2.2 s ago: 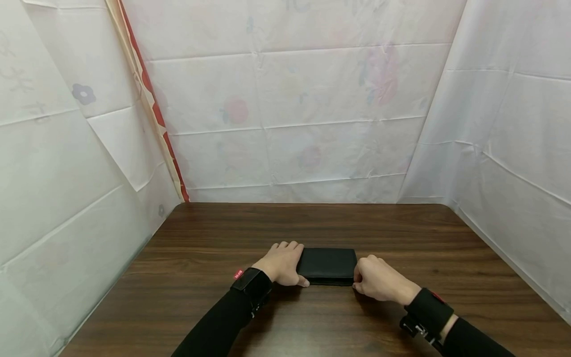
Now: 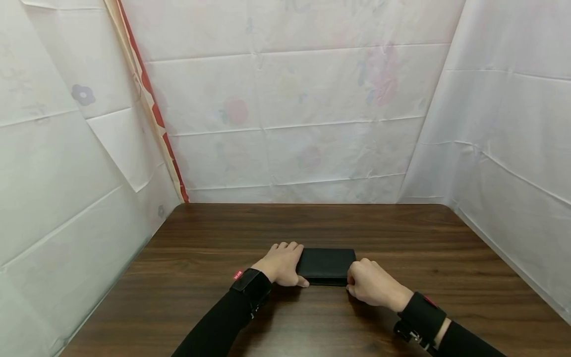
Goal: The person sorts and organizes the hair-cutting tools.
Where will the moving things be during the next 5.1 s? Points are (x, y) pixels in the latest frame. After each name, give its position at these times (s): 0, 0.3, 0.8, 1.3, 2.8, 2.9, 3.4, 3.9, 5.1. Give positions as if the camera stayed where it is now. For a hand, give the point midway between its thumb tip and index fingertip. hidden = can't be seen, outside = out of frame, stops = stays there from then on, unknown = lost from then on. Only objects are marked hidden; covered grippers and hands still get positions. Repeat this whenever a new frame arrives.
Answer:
right hand: (340, 291) (338, 292) (338, 293) (337, 292) (324, 292) (324, 292) (320, 292) (315, 292) (316, 298)

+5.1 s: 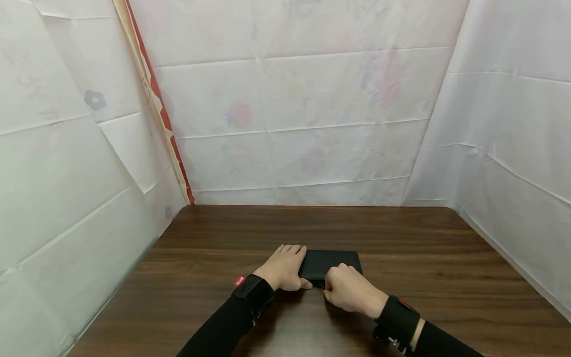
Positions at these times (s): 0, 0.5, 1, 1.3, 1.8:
left hand: (302, 268) (304, 277) (308, 287) (311, 291) unknown

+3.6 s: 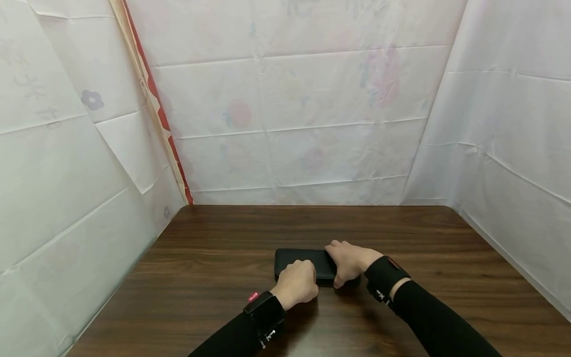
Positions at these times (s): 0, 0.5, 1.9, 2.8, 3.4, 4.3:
left hand: (305, 293) (304, 293) (298, 292) (290, 289) stops

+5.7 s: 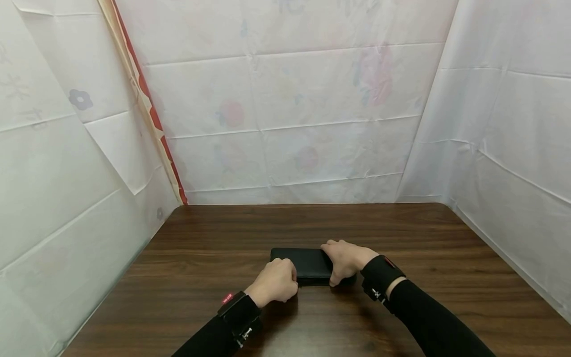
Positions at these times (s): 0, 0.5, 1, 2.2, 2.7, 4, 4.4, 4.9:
left hand: (284, 291) (280, 290) (277, 290) (271, 290) (269, 290) (266, 288) stops

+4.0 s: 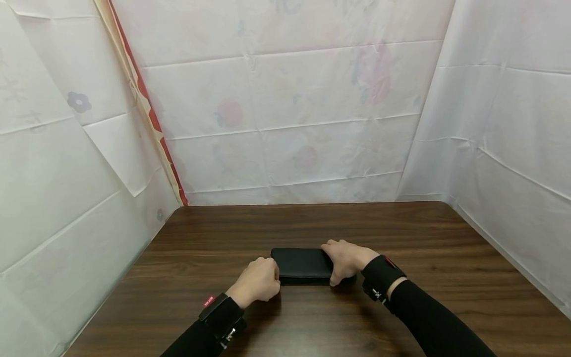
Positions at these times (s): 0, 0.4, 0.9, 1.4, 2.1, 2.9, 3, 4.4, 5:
left hand: (265, 289) (263, 288) (263, 287) (262, 286) (261, 284) (256, 281) (256, 280) (250, 270) (251, 269)

